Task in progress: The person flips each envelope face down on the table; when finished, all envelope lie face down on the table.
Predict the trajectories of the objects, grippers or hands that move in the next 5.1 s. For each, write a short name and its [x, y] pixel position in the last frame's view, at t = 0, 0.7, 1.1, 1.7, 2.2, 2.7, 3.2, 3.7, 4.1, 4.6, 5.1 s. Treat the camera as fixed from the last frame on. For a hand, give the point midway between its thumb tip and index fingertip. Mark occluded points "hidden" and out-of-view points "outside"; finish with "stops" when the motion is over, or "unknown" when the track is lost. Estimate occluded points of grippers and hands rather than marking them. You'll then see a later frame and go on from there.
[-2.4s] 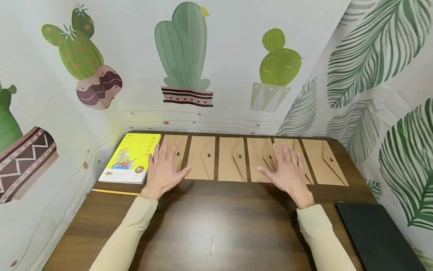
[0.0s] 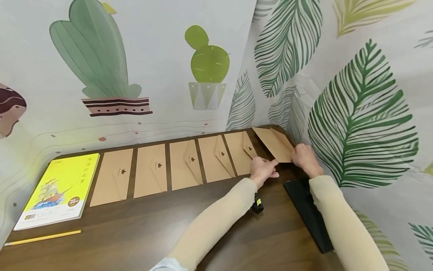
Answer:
left hand: [279, 164] [278, 164] [282, 169] [288, 154] [288, 152] [279, 157] [278, 166] [281, 169] [281, 168] [270, 163] [251, 164]
right hand: [300, 155] [295, 157] [297, 152] [292, 147] [286, 150] [288, 156] [289, 160] [291, 161] [291, 161] [271, 156] [259, 168]

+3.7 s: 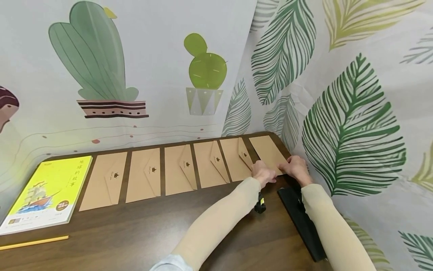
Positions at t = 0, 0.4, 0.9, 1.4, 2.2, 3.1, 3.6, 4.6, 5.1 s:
brown paper envelope: [237, 158] [237, 158] [237, 158] [237, 158] [241, 158] [244, 156] [245, 156] [251, 153] [247, 152]
left hand: [275, 175] [276, 174] [265, 168] [246, 169] [235, 169] [240, 168] [240, 167] [253, 172] [258, 158]
right hand: [285, 168] [286, 168] [265, 162] [254, 173] [263, 171] [266, 167] [256, 165] [265, 159] [258, 158]

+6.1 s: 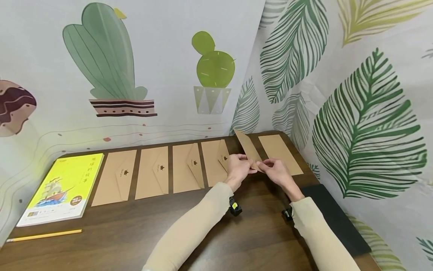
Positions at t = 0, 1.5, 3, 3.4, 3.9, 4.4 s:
left hand: [252, 159] [245, 173] [215, 167] [210, 168] [209, 171] [213, 170]
right hand: [261, 164] [263, 168] [233, 178] [236, 177] [241, 173] [241, 173]

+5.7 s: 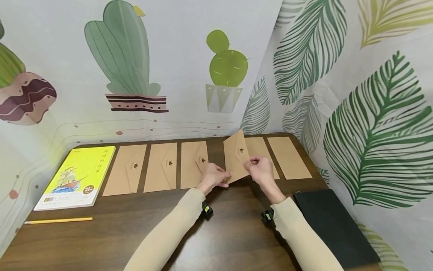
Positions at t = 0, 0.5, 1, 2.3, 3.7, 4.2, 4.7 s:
brown paper envelope: [237, 156] [234, 155] [230, 153] [225, 156] [229, 159] stops
left hand: [232, 175] [239, 164] [238, 160] [222, 160] [220, 177] stops
right hand: [247, 164] [244, 162] [238, 165] [234, 168] [240, 170] [241, 173] [237, 169]

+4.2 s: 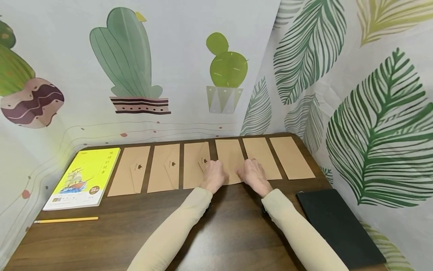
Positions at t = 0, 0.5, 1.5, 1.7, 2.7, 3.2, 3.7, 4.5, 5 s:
brown paper envelope: [196, 164] [196, 164] [196, 164] [196, 164] [200, 163] [202, 162] [201, 161] [204, 160] [207, 156]
left hand: [222, 175] [222, 177] [190, 172] [188, 172] [185, 171] [190, 171] [190, 171] [196, 176] [200, 171]
right hand: [243, 173] [239, 170] [208, 182] [208, 182] [218, 175] [220, 174] [215, 167] [213, 167] [215, 163]

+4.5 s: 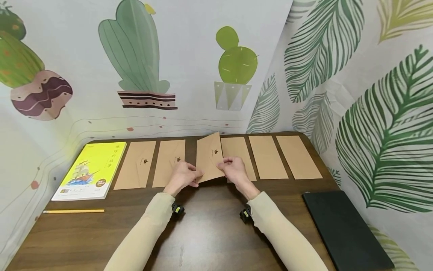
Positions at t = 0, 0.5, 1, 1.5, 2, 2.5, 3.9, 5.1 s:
brown paper envelope: [210, 157] [213, 153] [209, 155] [204, 154] [200, 156] [200, 155] [205, 162] [206, 161]
left hand: [201, 172] [206, 168] [212, 160] [209, 156] [197, 158] [192, 162] [192, 175] [161, 167]
right hand: [219, 164] [221, 161] [214, 159] [208, 160] [205, 168] [211, 165] [214, 172] [178, 179]

